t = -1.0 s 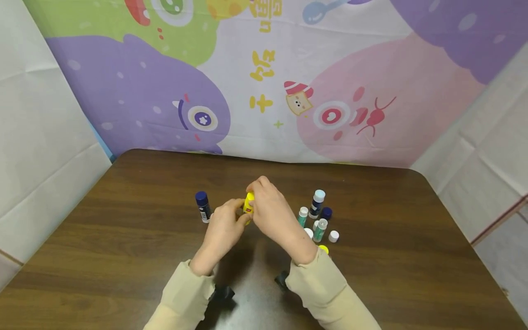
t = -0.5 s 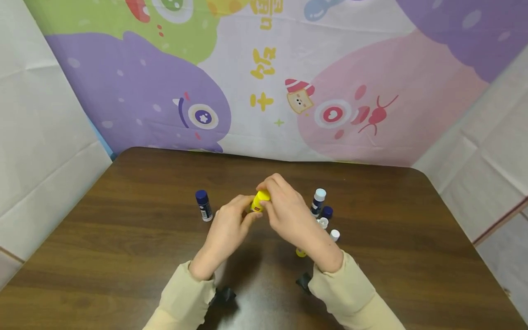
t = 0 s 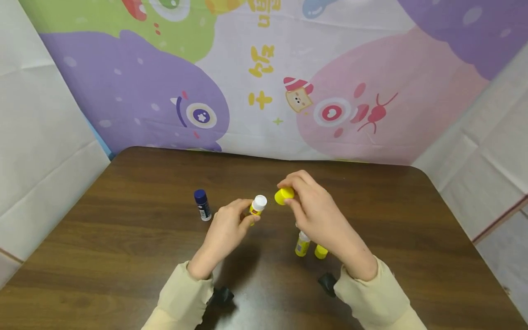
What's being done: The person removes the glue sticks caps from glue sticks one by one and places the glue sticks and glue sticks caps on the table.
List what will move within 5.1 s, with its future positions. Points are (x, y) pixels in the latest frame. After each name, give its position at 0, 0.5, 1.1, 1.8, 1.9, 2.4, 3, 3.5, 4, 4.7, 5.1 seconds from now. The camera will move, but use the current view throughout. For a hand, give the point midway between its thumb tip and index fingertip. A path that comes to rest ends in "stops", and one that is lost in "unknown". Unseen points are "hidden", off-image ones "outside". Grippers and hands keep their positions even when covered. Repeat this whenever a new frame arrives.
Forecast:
yellow glue stick: (257, 208) (266, 215) (300, 256) (329, 262) stops
yellow glue stick cap: (284, 195) (327, 200) (351, 235) (343, 263) stops
dark blue glue stick cap: (200, 195) (200, 195) (200, 195) (200, 195) (200, 195) (200, 195) (200, 195) (200, 195) (200, 195) (209, 200) (213, 198)
left hand: (256, 210) (265, 218) (296, 258) (322, 263) (322, 262) (321, 261) (275, 244) (209, 215) (204, 205) (209, 207) (212, 205)
right hand: (280, 192) (320, 197) (342, 230) (334, 257) (333, 258) (331, 261) (338, 237) (278, 204) (215, 201) (206, 199) (211, 198)

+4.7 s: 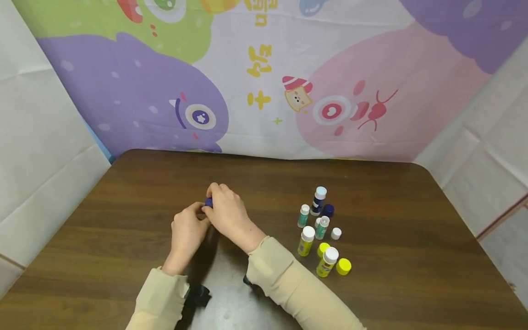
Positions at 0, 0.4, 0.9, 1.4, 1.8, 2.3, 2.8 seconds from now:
dark blue glue stick: (206, 213) (209, 212) (213, 215) (218, 215) (233, 217) (278, 250) (307, 277)
dark blue glue stick cap: (210, 202) (213, 200) (217, 209) (238, 205) (278, 198) (333, 242) (331, 286)
left hand: (210, 208) (212, 206) (219, 211) (220, 214) (235, 218) (278, 248) (304, 275)
right hand: (206, 200) (211, 199) (218, 205) (236, 203) (272, 194) (321, 236) (328, 288)

